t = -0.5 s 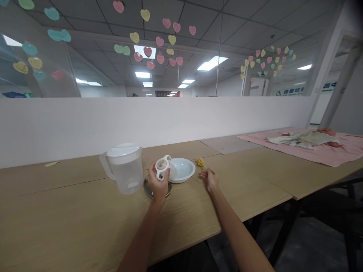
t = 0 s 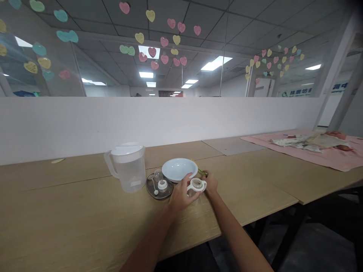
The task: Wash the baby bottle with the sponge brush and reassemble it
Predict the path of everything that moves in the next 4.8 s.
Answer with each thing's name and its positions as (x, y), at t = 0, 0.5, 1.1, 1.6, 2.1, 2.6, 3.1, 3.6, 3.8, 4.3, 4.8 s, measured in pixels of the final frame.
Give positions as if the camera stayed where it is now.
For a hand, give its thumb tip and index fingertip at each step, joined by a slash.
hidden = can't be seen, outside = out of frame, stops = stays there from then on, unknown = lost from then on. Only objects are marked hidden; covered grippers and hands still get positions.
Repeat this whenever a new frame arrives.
yellow sponge brush with green handle: (203, 174) (200, 175) (200, 176) (200, 175) (199, 170) (199, 170) (199, 170) (198, 170) stops
clear nipple with weighted straw: (153, 182) (153, 182) hidden hidden hidden (153, 172) (159, 166) (169, 167) (174, 173) stops
left hand: (199, 192)/(193, 174) (184, 179)/(179, 169) (160, 176)/(159, 180) (161, 175)/(158, 184) (155, 178)/(157, 178) (153, 175)/(153, 169) (155, 168)/(157, 166) (172, 168)/(172, 167) (176, 173)/(178, 172) (175, 176)/(178, 173) (175, 176)/(177, 175)
right hand: (205, 176)/(203, 172) (203, 176)/(202, 174) (200, 179)/(199, 180) (202, 178)/(200, 179) (207, 174)/(205, 176) (208, 172)/(207, 173) (210, 172)/(207, 169) (210, 172)/(207, 166) (210, 172)/(206, 166) (218, 167)/(210, 170) (221, 166)/(218, 173)

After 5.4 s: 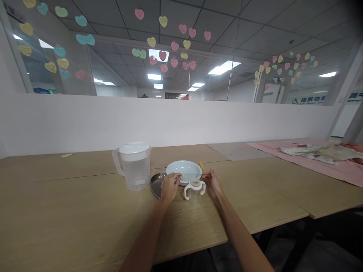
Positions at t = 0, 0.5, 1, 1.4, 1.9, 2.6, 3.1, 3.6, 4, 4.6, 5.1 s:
left hand: (180, 177)/(182, 177) (179, 177)/(181, 176) (179, 177)/(181, 177) (179, 177)/(182, 177) (180, 178)/(182, 177) (184, 177)/(187, 176) (184, 179)/(187, 174) (181, 178)/(185, 172) (181, 177)/(185, 170) (178, 181)/(186, 170) (179, 181)/(188, 171)
right hand: (211, 167)/(206, 175) (211, 166)/(206, 175) (213, 166)/(207, 175) (209, 167)/(202, 174) (207, 168)/(201, 175) (204, 170)/(196, 176) (203, 168)/(194, 177) (211, 169)/(207, 183) (206, 177)/(205, 187) stops

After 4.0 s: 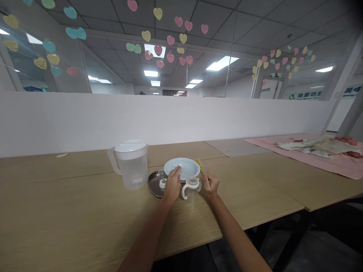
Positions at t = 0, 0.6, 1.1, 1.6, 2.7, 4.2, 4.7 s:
left hand: (178, 175)/(183, 168) (176, 179)/(184, 167) (176, 179)/(186, 168) (178, 179)/(188, 169) (188, 179)/(196, 174) (186, 176)/(190, 172) (182, 174)/(187, 169)
right hand: (204, 174)/(203, 184) (204, 174)/(203, 184) (205, 172)/(204, 183) (203, 172)/(202, 184) (201, 171)/(201, 183) (194, 174)/(193, 180) (202, 171)/(199, 176)

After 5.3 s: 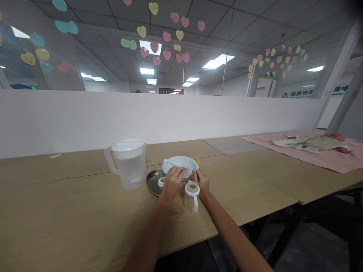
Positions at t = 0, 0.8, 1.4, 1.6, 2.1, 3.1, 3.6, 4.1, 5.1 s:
clear nipple with weighted straw: (176, 166) (178, 167) (180, 168) (180, 167) (172, 161) (167, 159) (165, 161) (172, 168) (173, 169)
left hand: (182, 173)/(187, 169) (184, 173)/(188, 168) (182, 172)/(187, 167) (182, 172)/(187, 167) (168, 163)/(171, 161) (170, 162)/(170, 160) (169, 162)/(170, 161) (170, 170)/(172, 168) (175, 169)/(177, 169)
right hand: (195, 171)/(194, 178) (202, 169)/(201, 177) (208, 168)/(205, 176) (209, 168)/(206, 175) (219, 168)/(215, 172) (209, 169)/(208, 168) (205, 173)/(203, 173) (204, 173)/(202, 173) (199, 175)/(197, 177)

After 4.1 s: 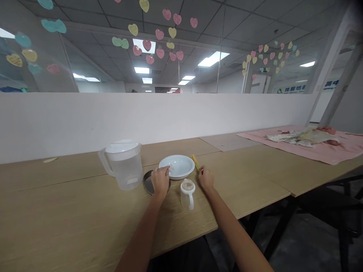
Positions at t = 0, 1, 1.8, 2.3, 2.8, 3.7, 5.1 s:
clear baby bottle with white handles: (188, 194) (188, 194) (188, 194) (180, 193) (180, 191) (179, 188) (180, 186)
left hand: (167, 170)/(170, 167) (172, 168)/(174, 168) (168, 163)/(165, 163) (171, 164)/(168, 164) (174, 162)/(172, 163) (178, 166)/(175, 164) (167, 171)/(167, 169)
right hand: (202, 171)/(200, 171) (196, 173)/(194, 175) (188, 183)/(184, 179) (184, 183)/(180, 180) (183, 180)/(183, 178) (179, 179)/(183, 177) (182, 184)/(182, 172)

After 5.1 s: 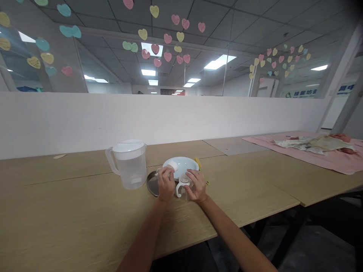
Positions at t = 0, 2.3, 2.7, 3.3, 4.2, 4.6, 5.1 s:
clear nipple with weighted straw: (173, 166) (184, 175) (187, 177) hidden hidden hidden hidden
white bottle collar ring: hidden (198, 173) (197, 174) (195, 174) (195, 174) (194, 174) (190, 175)
left hand: (170, 172)/(171, 170) (187, 173)/(186, 170) (185, 172)/(190, 173) (188, 176)/(191, 172) (187, 176)/(189, 169) (186, 177)/(186, 167) (183, 176)/(185, 169)
right hand: (186, 186)/(185, 174) (192, 174)/(199, 168) (193, 174)/(195, 169) (193, 175)/(195, 170) (192, 173)/(195, 169) (191, 174)/(193, 169) (187, 177)/(188, 171)

